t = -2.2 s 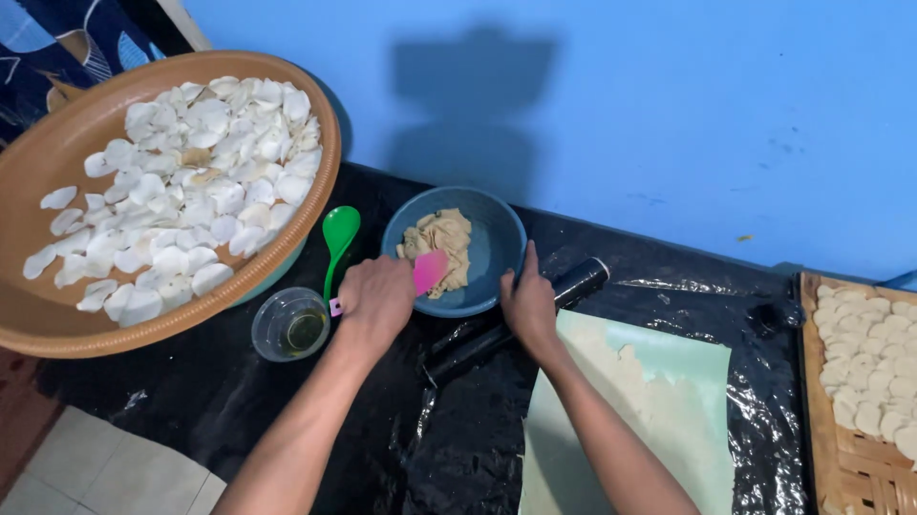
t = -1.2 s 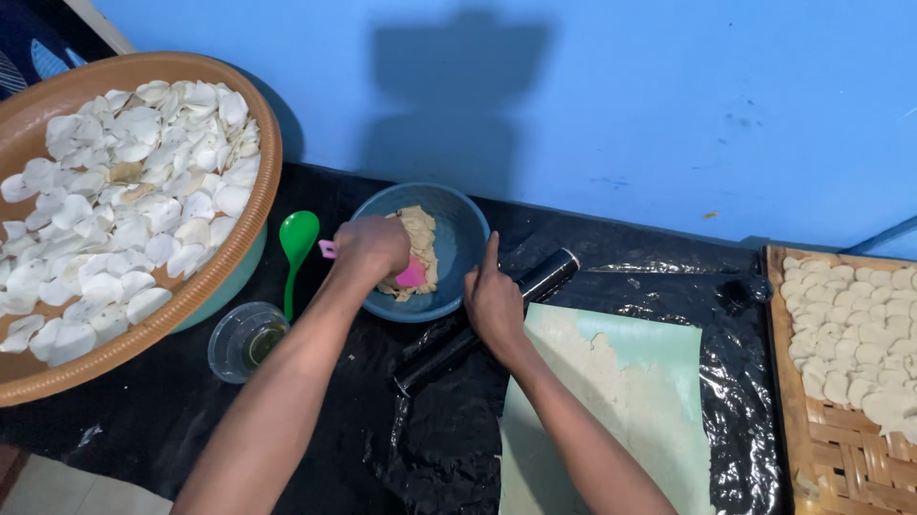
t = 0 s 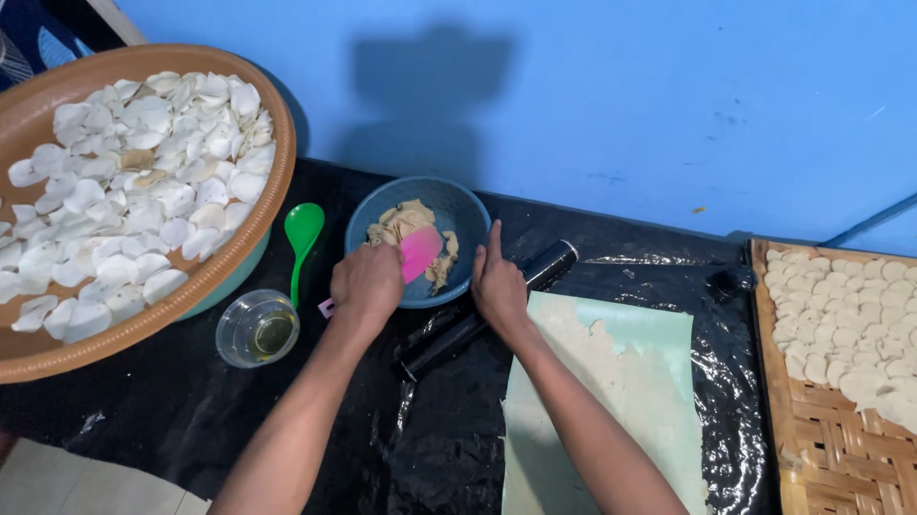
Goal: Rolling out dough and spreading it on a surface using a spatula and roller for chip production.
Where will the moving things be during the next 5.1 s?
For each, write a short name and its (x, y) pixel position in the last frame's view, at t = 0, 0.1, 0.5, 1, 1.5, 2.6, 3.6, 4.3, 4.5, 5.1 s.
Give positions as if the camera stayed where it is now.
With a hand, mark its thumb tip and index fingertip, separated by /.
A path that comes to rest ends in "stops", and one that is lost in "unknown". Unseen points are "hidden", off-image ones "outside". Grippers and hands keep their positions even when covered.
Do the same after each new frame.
pink spatula: (411, 259) (414, 265) (430, 272) (426, 272) (430, 269) (427, 266) (431, 275) stops
black rolling pin: (476, 320) (476, 320) (476, 320) (476, 320) (476, 320) (476, 320) (476, 320) (476, 320) (476, 320) (491, 297)
small lump of dough: (440, 269) (440, 269) (459, 254) (464, 240) (474, 228) (628, 275) (727, 335) (707, 383) (708, 385) (706, 394)
left hand: (390, 260)/(393, 266) (392, 265)/(393, 269) (410, 263)/(405, 266) (418, 268)/(413, 276) (418, 269)/(418, 273) (425, 272)/(415, 245) (483, 344)/(480, 313) (482, 342)/(480, 310) (481, 342)/(480, 310) (467, 357)/(456, 317)
right hand: (479, 250)/(502, 221) (479, 250)/(501, 220) (478, 254)/(502, 223) (466, 249)/(477, 226) (486, 228)/(489, 229) (644, 292)/(638, 272) (738, 350)/(724, 326) (716, 400)/(711, 379) (715, 416)/(704, 387) (741, 407)/(735, 394)

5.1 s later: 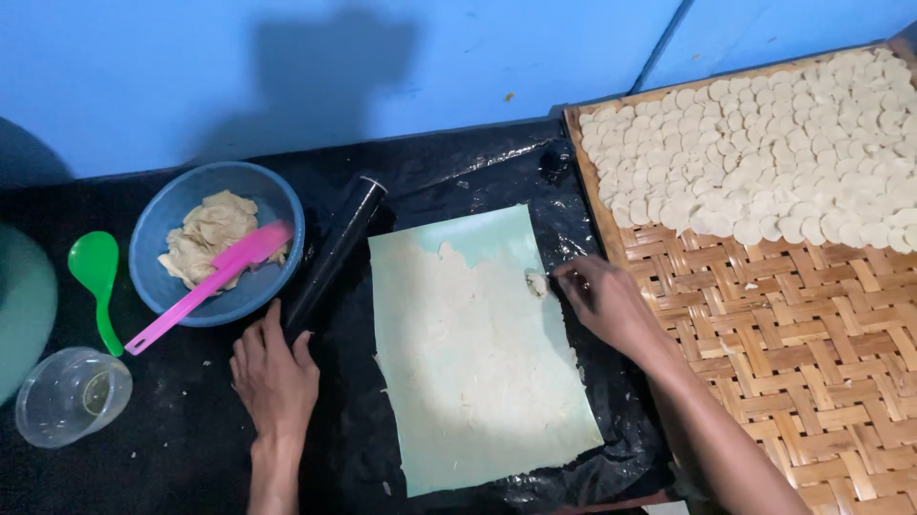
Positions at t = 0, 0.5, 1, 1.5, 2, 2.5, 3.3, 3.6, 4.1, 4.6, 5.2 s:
black rolling pin: (331, 259) (338, 264) (469, 323) (471, 336) (464, 299) (464, 299) (473, 355) (468, 340) (467, 322) (471, 368) (465, 305)
green mat with rolled dough: (477, 346) (484, 345) (444, 350) stops
left hand: (305, 336)/(274, 302) (359, 349)/(311, 315) (480, 337)/(472, 293) (500, 335)/(460, 277) (478, 241)/(443, 206) (506, 311)/(500, 264) (519, 358)/(502, 308) (525, 310)/(486, 263) (520, 285)/(486, 235) (495, 375)/(493, 332) (488, 298)/(493, 253)
right hand: (565, 283)/(560, 274) (516, 233)/(518, 216) (583, 230)/(570, 218) (537, 287)/(537, 247) (528, 215)/(546, 179) (560, 210)/(547, 206) (554, 319)/(563, 267) (542, 266)/(550, 228) (528, 248)/(519, 215) (549, 366)/(560, 306) (539, 286)/(550, 238)

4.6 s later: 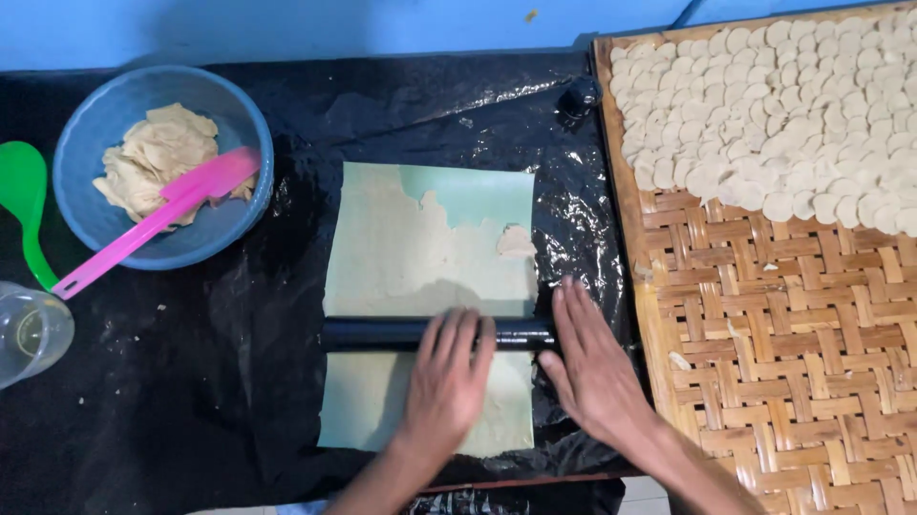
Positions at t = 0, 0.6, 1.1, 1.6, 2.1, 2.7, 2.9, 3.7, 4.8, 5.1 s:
black rolling pin: (456, 335) (455, 262) (448, 264) (437, 239) (437, 214) (449, 284) (447, 295) (447, 282) (443, 274) (438, 245)
left hand: (480, 362)/(484, 317) (482, 275)/(493, 227) (497, 283)/(486, 229) (497, 200)/(479, 150) (490, 151)/(469, 107) (497, 303)/(496, 259) (497, 311)/(482, 257) (506, 296)/(475, 240) (487, 304)/(480, 258) (488, 243)/(451, 188)
right hand: (540, 357)/(562, 293) (541, 267)/(562, 212) (540, 268)/(553, 220) (520, 192)/(533, 150) (525, 139)/(541, 108) (545, 261)/(553, 232) (537, 289)/(551, 242) (535, 285)/(552, 235) (523, 264)/(545, 211) (516, 250)/(537, 199)

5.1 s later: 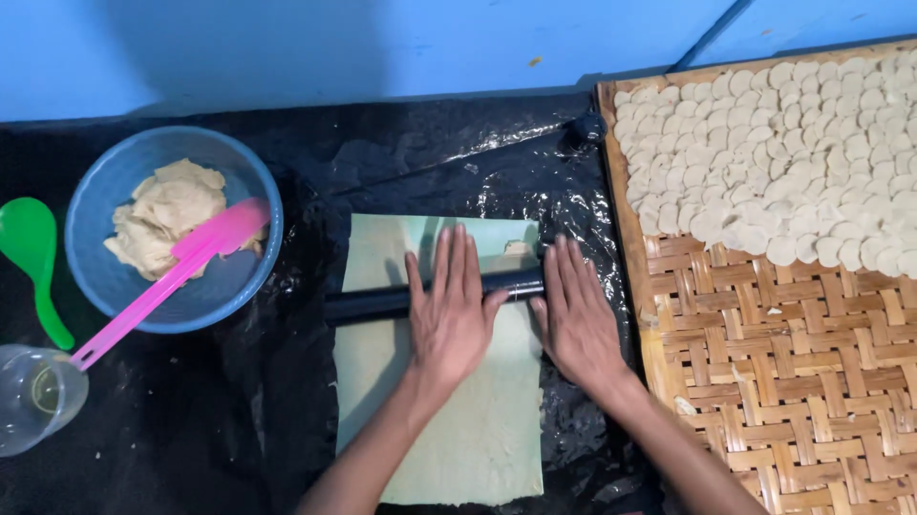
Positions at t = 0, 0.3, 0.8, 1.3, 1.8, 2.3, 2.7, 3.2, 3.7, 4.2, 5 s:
pink spatula: (185, 267) (185, 267) (185, 267) (185, 267) (185, 267) (185, 267) (185, 267) (185, 267) (185, 267) (235, 266) (574, 337)
black rolling pin: (453, 293) (449, 259) (446, 227) (452, 212) (420, 311) (444, 336) (438, 260) (437, 215) (414, 213) (410, 206) (401, 222)
left hand: (504, 291)/(467, 236) (502, 209)/(468, 154) (498, 208)/(488, 177) (492, 220)/(471, 177) (455, 296)/(422, 266) (477, 348)/(471, 305) (484, 229)/(456, 181) (448, 237)/(431, 192) (423, 239)/(394, 205) (418, 237)/(387, 205) (416, 243)/(384, 212)
right hand: (533, 299)/(554, 247) (529, 222)/(550, 176) (540, 135)/(566, 108) (602, 150)/(598, 136) (564, 288)/(565, 262) (542, 328)/(550, 297) (503, 235)/(522, 186) (516, 99)/(528, 74) (185, 334)/(120, 289) (230, 306)/(244, 274) (577, 367)/(590, 337)

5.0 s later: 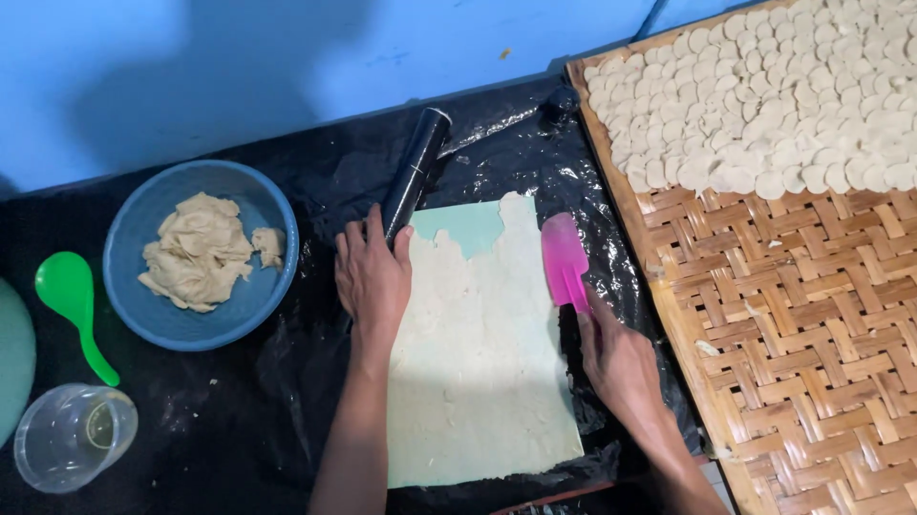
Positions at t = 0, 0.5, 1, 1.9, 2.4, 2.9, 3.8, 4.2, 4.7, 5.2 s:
pink spatula: (575, 289) (573, 293) (586, 299) (583, 327) (581, 327) (582, 342) (583, 365) (591, 380) (604, 400) (632, 369)
right hand: (584, 318)/(591, 288) (581, 318)/(583, 282) (590, 328)/(601, 293) (591, 360)/(600, 327) (589, 367)/(597, 335) (590, 381)/(595, 341) (597, 414)/(603, 367) (607, 442)/(612, 387) (610, 447)/(615, 403) (637, 412)/(642, 382)

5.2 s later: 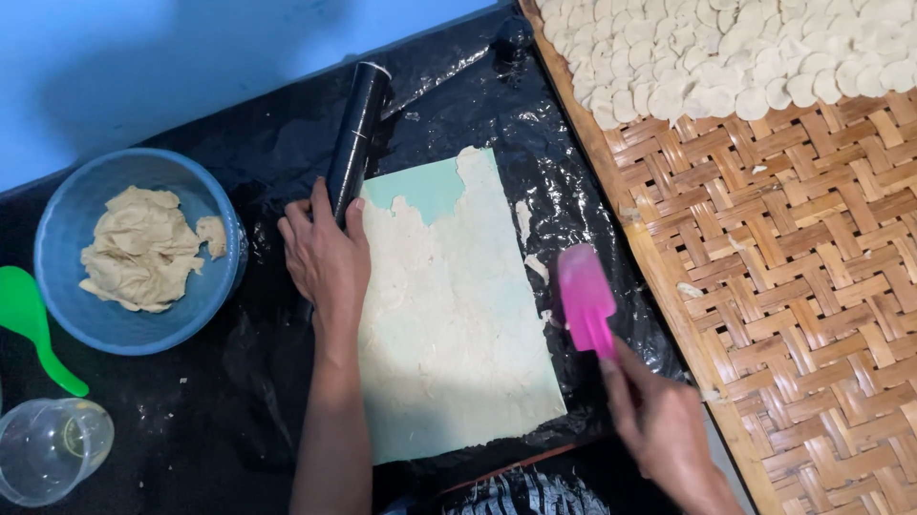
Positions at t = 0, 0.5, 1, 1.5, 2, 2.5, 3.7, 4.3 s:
pink spatula: (598, 329) (582, 346) (554, 264) (514, 244) (530, 221) (555, 184) stops
black rolling pin: (342, 185) (342, 185) (342, 185) (342, 185) (342, 185) (342, 185) (390, 224) (408, 231)
thin dough scraps: (523, 220) (523, 220) (524, 209) (460, 205) (437, 225) (431, 230) (424, 232) hidden
left hand: (359, 205)/(318, 182) (361, 205)/(321, 184) (361, 204)/(323, 182) (355, 207)/(315, 187) (358, 212)/(314, 191) (359, 219)/(314, 191) (390, 257)/(358, 215) (428, 250)/(384, 194)
right hand: (611, 370)/(617, 339) (598, 368)/(593, 349) (569, 288)/(560, 287) (540, 284)/(531, 243) (554, 257)/(545, 216) (460, 248)/(445, 229) (470, 218)/(465, 206) (460, 211)/(458, 151)

